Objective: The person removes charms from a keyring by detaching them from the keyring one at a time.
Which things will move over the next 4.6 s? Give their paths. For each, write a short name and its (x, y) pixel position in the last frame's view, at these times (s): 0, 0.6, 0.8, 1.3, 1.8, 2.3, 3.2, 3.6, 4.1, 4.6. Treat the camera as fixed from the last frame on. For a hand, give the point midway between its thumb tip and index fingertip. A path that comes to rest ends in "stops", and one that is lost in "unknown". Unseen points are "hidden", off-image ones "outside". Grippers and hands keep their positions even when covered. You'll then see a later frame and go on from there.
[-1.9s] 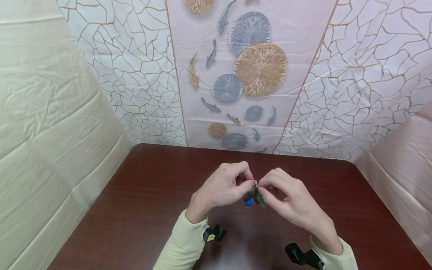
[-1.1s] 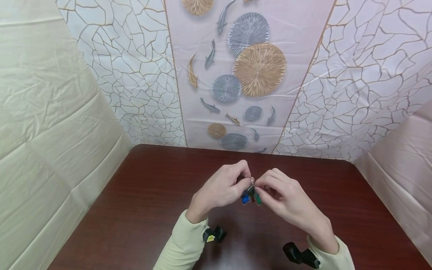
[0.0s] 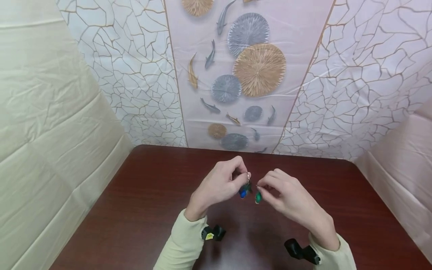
green animal charm: (259, 197) (266, 188) (267, 185) (268, 186) (268, 192) stops
right hand: (262, 189) (270, 182) (271, 180) (273, 182) (274, 187) (276, 186) (273, 180) (268, 181) (260, 181) (255, 183)

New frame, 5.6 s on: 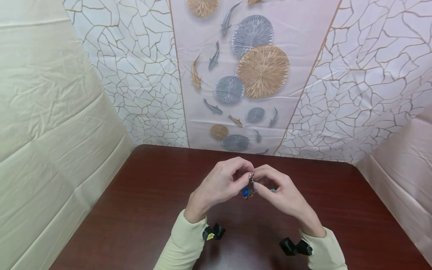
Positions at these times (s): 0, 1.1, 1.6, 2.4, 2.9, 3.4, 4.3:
right hand: (255, 182) (257, 182) (257, 183) (257, 184) (253, 189) (255, 193) (260, 188)

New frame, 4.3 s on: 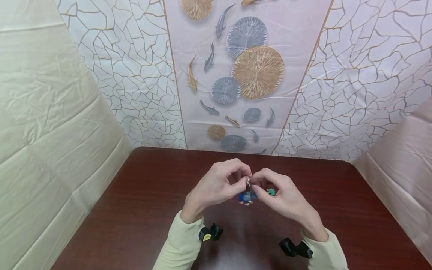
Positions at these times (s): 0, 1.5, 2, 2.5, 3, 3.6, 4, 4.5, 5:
light blue patterned charm: (252, 197) (251, 198) hidden hidden hidden hidden hidden (259, 196) (270, 192)
dark blue animal charm: (244, 199) (245, 197) (246, 196) (248, 195) (246, 200) (246, 195) (243, 193) (240, 192) (241, 190)
right hand: (256, 187) (264, 186) (264, 188) (265, 189) (263, 190) (263, 192) (262, 194) (264, 188) (275, 186)

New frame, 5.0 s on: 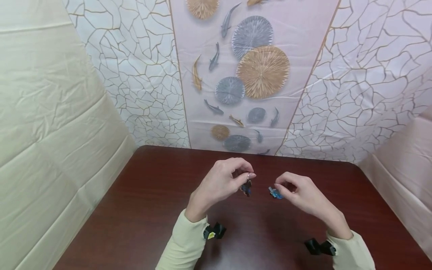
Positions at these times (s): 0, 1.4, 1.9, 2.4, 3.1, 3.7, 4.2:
light blue patterned charm: (275, 193) (285, 213) stops
dark blue animal charm: (245, 190) (244, 187) (244, 187) (245, 195) (248, 196) (250, 200) (247, 197)
right hand: (279, 187) (287, 205) (290, 202) (281, 196) (261, 188) (254, 193) (252, 193)

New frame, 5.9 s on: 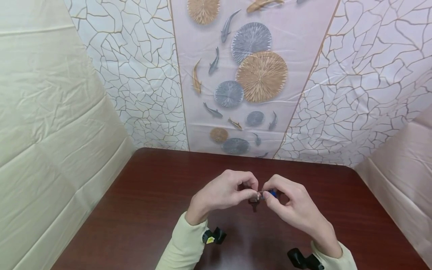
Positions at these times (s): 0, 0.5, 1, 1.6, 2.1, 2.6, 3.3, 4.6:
metal keyring with silver key: (255, 200) (255, 199) (255, 194) stops
left hand: (260, 192) (261, 191) (259, 186) (257, 184) (256, 184) (255, 184) (253, 183) (257, 186)

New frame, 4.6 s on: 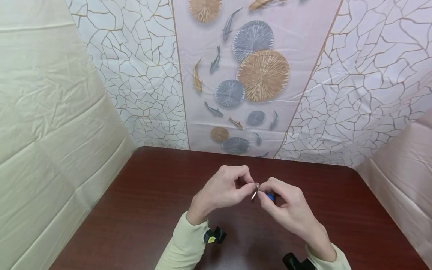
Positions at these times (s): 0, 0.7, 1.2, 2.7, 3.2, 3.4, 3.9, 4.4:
metal keyring with silver key: (255, 192) (259, 191) (264, 189) (222, 189) (202, 191) (192, 196) (183, 200) hidden
dark blue animal charm: (270, 197) (273, 196) (277, 195) hidden hidden (260, 210) (258, 216) hidden
left hand: (257, 186) (262, 185) (265, 184) (227, 183) (208, 186) (202, 188) (194, 193) unknown
right hand: (265, 195) (268, 194) (271, 192) (275, 194) (265, 200) (261, 204) (259, 211) unknown

